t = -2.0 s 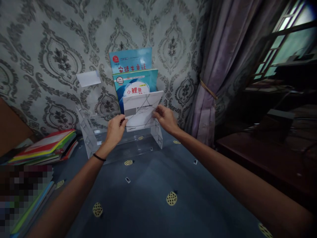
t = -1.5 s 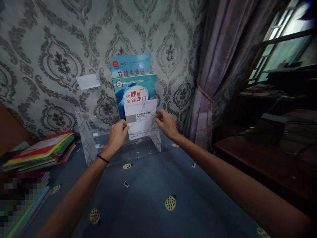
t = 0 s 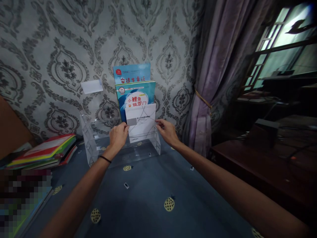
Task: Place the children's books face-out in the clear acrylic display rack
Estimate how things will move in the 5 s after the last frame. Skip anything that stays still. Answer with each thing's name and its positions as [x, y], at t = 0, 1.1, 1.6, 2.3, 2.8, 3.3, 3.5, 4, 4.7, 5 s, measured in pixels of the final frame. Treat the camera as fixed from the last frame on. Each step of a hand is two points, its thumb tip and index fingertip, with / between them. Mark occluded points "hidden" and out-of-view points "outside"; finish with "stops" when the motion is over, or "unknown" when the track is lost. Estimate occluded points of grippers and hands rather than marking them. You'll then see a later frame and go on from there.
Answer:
white booklet with grey stripe: [141, 122] [144, 126] [145, 133] stops
magenta and black book with purple starburst cover: [22, 186] [22, 186] [22, 186] [8, 205] [16, 205] outside [93, 225] [128, 216] [133, 221] [132, 221]
left hand: [128, 127]/[129, 130] [127, 132]/[125, 133] [120, 162]/[120, 164] [27, 197]/[15, 192] [13, 222]/[16, 209] outside/[93, 235] [70, 226]/[76, 219] outside outside/[91, 236] outside
right hand: [157, 126]/[153, 122] [156, 132]/[153, 128] [149, 142]/[147, 138] [109, 204]/[112, 202] [106, 208]/[112, 203] [101, 212]/[100, 203] [104, 215]/[101, 205] [121, 189]/[120, 183] outside/[80, 223] outside/[71, 232]

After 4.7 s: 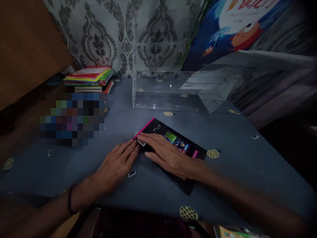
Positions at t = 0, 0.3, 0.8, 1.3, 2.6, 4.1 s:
magenta and black book with purple starburst cover: [171, 152] [161, 146] [163, 145] [186, 151] [207, 159] [179, 151]
left hand: [130, 158]/[141, 148] [130, 161]/[142, 150] [126, 160]/[140, 150] [155, 129]/[156, 129] [160, 127]/[163, 126] [150, 152]/[153, 147]
right hand: [145, 154]/[135, 137] [135, 162]/[127, 140] [147, 136]/[142, 124] [165, 115]/[154, 111] [201, 129]/[184, 119] [162, 134]/[156, 124]

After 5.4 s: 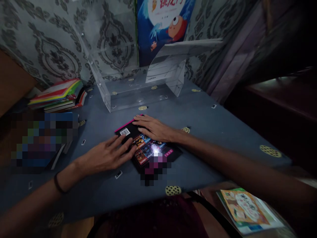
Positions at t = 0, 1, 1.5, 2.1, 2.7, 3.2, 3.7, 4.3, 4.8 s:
magenta and black book with purple starburst cover: [148, 147] [133, 141] [131, 144] [133, 146] [134, 141] [135, 140] [136, 142] [136, 142] [132, 144]
left hand: [122, 151]/[137, 148] [118, 135]/[114, 143] [115, 129]/[118, 124] [123, 125]/[125, 118] [137, 122]/[146, 116] [138, 121]/[149, 116] [140, 122]/[149, 118] [147, 124]/[154, 123] [150, 134]/[153, 127]
right hand: [138, 129]/[131, 124] [144, 118]/[141, 119] [139, 123]/[143, 123] [151, 116]/[146, 116] [154, 116]/[148, 118] stops

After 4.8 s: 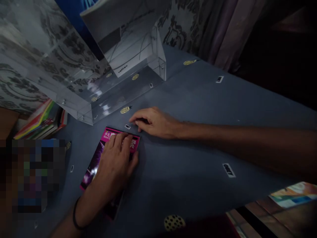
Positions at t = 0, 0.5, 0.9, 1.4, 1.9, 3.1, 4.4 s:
magenta and black book with purple starburst cover: [110, 171] [107, 162] [106, 163] [105, 163] [104, 163] [104, 166] [99, 165]
left hand: [134, 148]/[135, 137] [133, 148]/[132, 142] [128, 147]/[129, 144] [128, 150]/[131, 146] [132, 151]/[134, 145] [132, 162]/[134, 150] [84, 221]/[89, 206]
right hand: [137, 122]/[129, 126] [136, 135]/[125, 142] [136, 140]/[125, 144] [136, 141]/[126, 145] [137, 139]/[127, 145] [140, 147]/[131, 151] [141, 156]/[132, 156]

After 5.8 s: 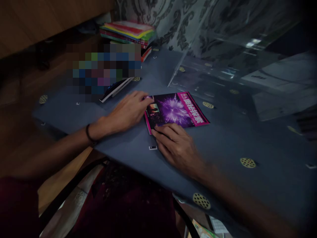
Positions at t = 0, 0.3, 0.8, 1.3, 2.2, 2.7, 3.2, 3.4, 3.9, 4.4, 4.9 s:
magenta and black book with purple starburst cover: [174, 112] [172, 118] [156, 129] [155, 129] [157, 129] [156, 128] [156, 127] [158, 126] [159, 132] [159, 139] [159, 139]
left hand: [146, 107]/[152, 105] [146, 103]/[149, 103] [135, 137]/[141, 132] [141, 145]/[156, 147] [142, 145]/[160, 149] [140, 142]/[157, 145] [141, 139]/[155, 141] [134, 122]/[144, 118] [134, 134]/[136, 132] [150, 159]/[158, 150] [159, 167]/[170, 158]
right hand: [157, 139]/[146, 133] [156, 142]/[146, 136] [163, 158]/[152, 148] [169, 156]/[154, 146] [174, 158]/[157, 143] [172, 156]/[154, 144] [174, 157]/[155, 144] [174, 158]/[154, 145] [179, 158]/[167, 150] [168, 167]/[166, 159] [169, 168]/[169, 159]

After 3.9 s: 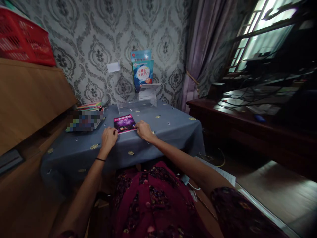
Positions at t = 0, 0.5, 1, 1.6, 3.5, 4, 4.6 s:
magenta and black book with purple starburst cover: [125, 124] [125, 124] [125, 124] [126, 124] [143, 105] [149, 84] [149, 79]
left hand: [116, 130]/[117, 132] [128, 133]/[129, 131] [132, 133]/[135, 129] [123, 128]/[124, 126] [136, 107]/[135, 104] [141, 90]/[141, 86] [140, 85]/[141, 83]
right hand: [138, 128]/[134, 130] [135, 131]/[135, 132] [136, 131]/[136, 131] [136, 129]/[136, 131] [149, 110]/[150, 109] [155, 90]/[155, 87] [155, 86]/[154, 84]

